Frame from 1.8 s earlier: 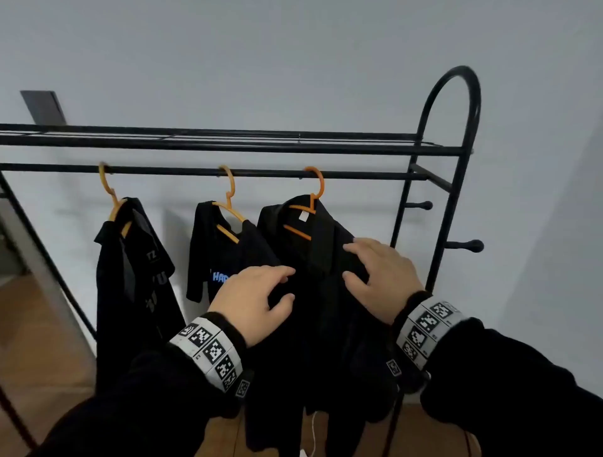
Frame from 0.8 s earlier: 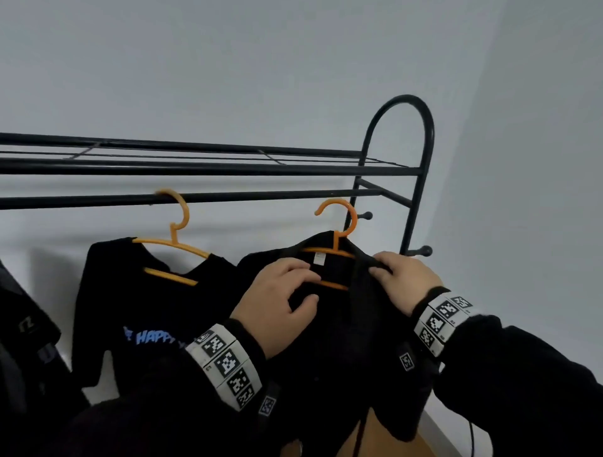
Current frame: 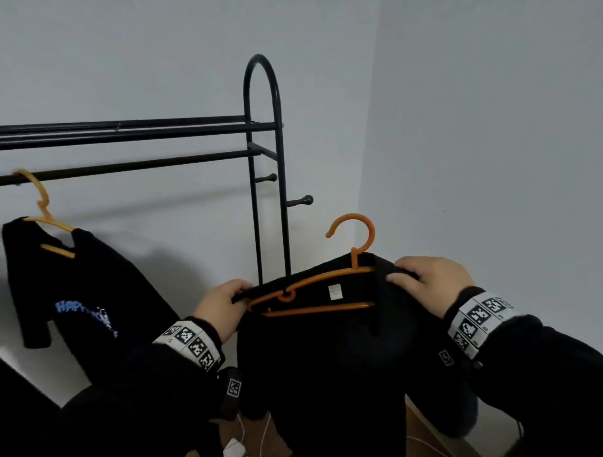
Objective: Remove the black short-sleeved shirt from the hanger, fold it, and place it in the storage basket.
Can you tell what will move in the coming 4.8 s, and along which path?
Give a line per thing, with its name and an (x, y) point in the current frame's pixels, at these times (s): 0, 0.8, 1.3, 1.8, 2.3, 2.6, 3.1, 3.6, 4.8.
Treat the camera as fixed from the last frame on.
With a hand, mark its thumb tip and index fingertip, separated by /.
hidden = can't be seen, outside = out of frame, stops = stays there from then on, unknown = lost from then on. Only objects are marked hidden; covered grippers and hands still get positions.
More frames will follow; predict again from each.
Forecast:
black collared shirt: (334, 367) (299, 364) (184, 304) (130, 311) (138, 322) (178, 338) (302, 367) (361, 393) (330, 370)
orange plastic hanger: (349, 275) (283, 255) (215, 233) (191, 196) (182, 204) stops
left hand: (244, 301)/(259, 297) (255, 260)/(270, 280) (172, 236)/(191, 251) (156, 255)/(160, 255) (163, 264)/(171, 263) (209, 272)/(219, 271) (283, 291)/(290, 283) (309, 311)/(312, 323) (293, 287)/(291, 298)
right hand: (388, 272)/(390, 277) (321, 290)/(324, 305) (255, 258)/(249, 270) (220, 200)/(230, 215) (214, 222)/(227, 212) (224, 278)/(238, 284) (368, 311)/(369, 323) (402, 302)/(386, 302) (370, 290)/(376, 299)

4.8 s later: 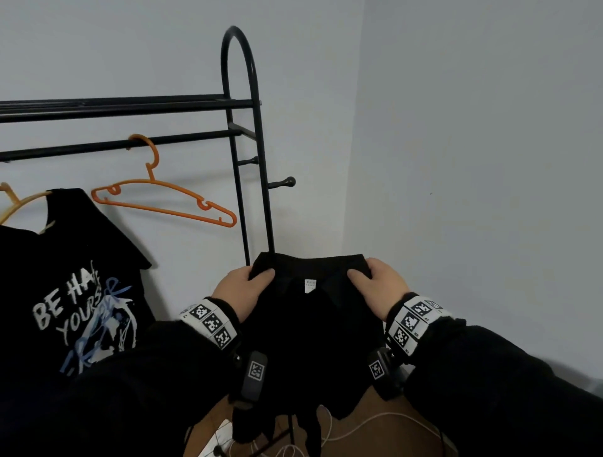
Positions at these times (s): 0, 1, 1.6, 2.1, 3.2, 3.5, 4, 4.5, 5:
black collared shirt: (309, 347) (355, 349) (404, 369) (443, 342) (474, 275) (502, 265) (588, 299) outside outside
left hand: (273, 267)/(271, 279) (338, 281)/(334, 296) (386, 331)/(413, 312) (441, 280)/(446, 275) (466, 173)/(462, 172) (500, 160)/(496, 157) (574, 169)/(561, 173) outside outside
right hand: (350, 270)/(355, 278) (380, 279)/(384, 290) (403, 311)/(410, 294) (455, 307)/(458, 298) (584, 362)/(581, 361) outside outside outside outside

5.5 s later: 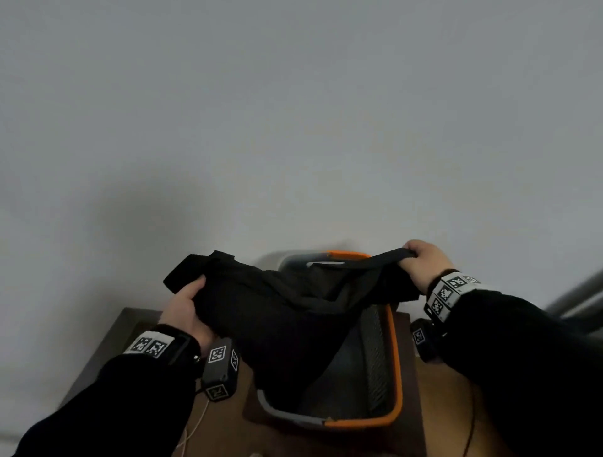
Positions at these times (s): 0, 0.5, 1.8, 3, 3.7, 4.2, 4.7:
black collared shirt: (287, 316) (267, 313) (277, 333) (282, 326) (315, 320) (309, 323) (270, 321)
left hand: (210, 276)/(231, 275) (192, 293)/(196, 302) (259, 319)/(263, 301) (259, 328)/(256, 324) (272, 321)/(273, 333) (267, 329)/(274, 333) (260, 297)/(269, 290)
right hand: (401, 261)/(402, 264) (341, 251)/(339, 250) (298, 314)/(296, 339) (288, 305)/(293, 290) (356, 293)/(357, 278) (357, 302)/(362, 282) (272, 295)/(281, 267)

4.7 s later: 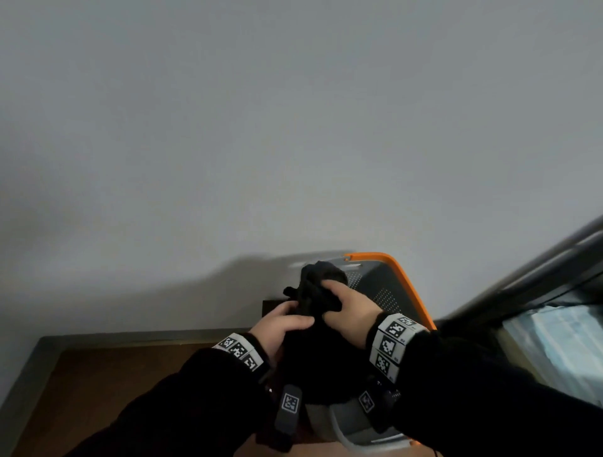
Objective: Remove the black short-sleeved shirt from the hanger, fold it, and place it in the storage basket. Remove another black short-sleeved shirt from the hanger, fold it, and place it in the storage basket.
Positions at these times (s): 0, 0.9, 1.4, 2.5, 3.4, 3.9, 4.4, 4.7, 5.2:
black collared shirt: (322, 344) (379, 366) (362, 360) hidden hidden hidden hidden hidden hidden
left hand: (313, 321)/(312, 308) (317, 313)/(324, 317) (266, 354)/(278, 357) unknown
right hand: (324, 315)/(321, 280) (381, 343)/(357, 322) (358, 282)/(350, 286) unknown

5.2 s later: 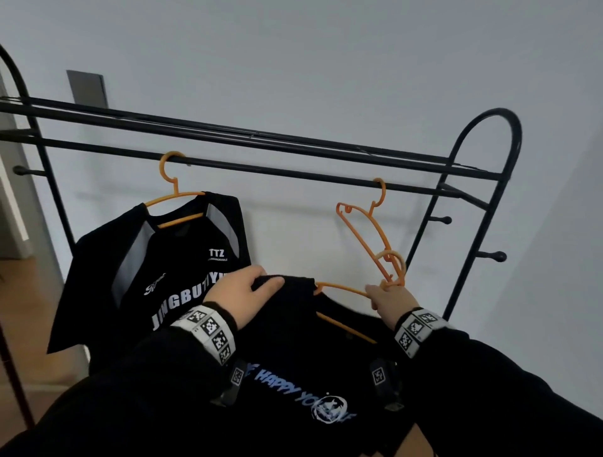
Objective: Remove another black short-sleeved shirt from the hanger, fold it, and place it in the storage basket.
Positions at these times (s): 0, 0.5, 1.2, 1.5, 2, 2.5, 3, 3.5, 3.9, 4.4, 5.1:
black T-shirt with blue and white print: (306, 382) (297, 386) (250, 369) (231, 373) (232, 380) (274, 375) (321, 426) outside outside outside outside
yellow plastic hanger: (367, 300) (353, 287) (272, 245) (312, 213) (315, 220) (312, 224) stops
left hand: (279, 275)/(265, 290) (249, 287)/(237, 301) (263, 263)/(273, 278) (263, 287)/(263, 298) (266, 306)/(282, 300) (290, 274)/(308, 267) (273, 319)/(271, 330) (451, 426)/(463, 445) outside outside outside
right hand: (370, 289)/(376, 307) (366, 277)/(361, 304) (342, 292)/(338, 305) (369, 247)/(362, 256) (344, 269)/(363, 262) (314, 407)/(310, 381) (402, 366)/(398, 379) (491, 452)/(489, 456) outside outside outside

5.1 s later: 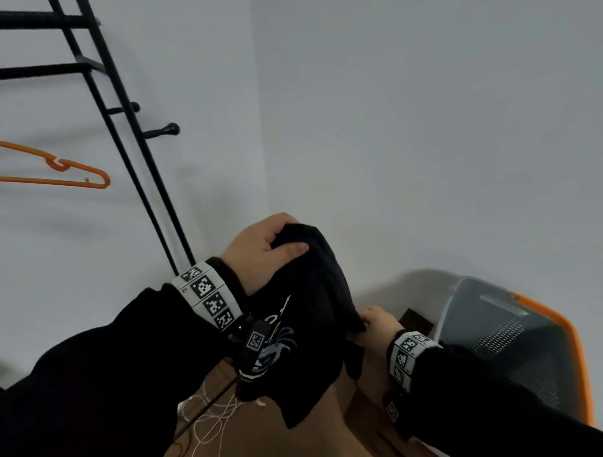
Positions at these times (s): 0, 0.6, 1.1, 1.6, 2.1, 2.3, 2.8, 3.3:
black T-shirt with blue and white print: (301, 320) (245, 298) (276, 260) (316, 281) (323, 298) (322, 298) (280, 297) (281, 287)
left hand: (304, 246)/(304, 241) (182, 196)/(182, 196) (232, 165)/(230, 163) (296, 187)/(308, 193) (333, 185)/(342, 188) (331, 183)/(336, 190) (282, 221)/(279, 224) (262, 156)/(260, 158)
right hand: (347, 336)/(344, 336) (321, 293)/(325, 280) (419, 273)/(412, 279) (454, 259)/(436, 248) (413, 294)/(412, 288) (418, 313)/(411, 298) (334, 320)/(324, 309) (382, 302)/(382, 308)

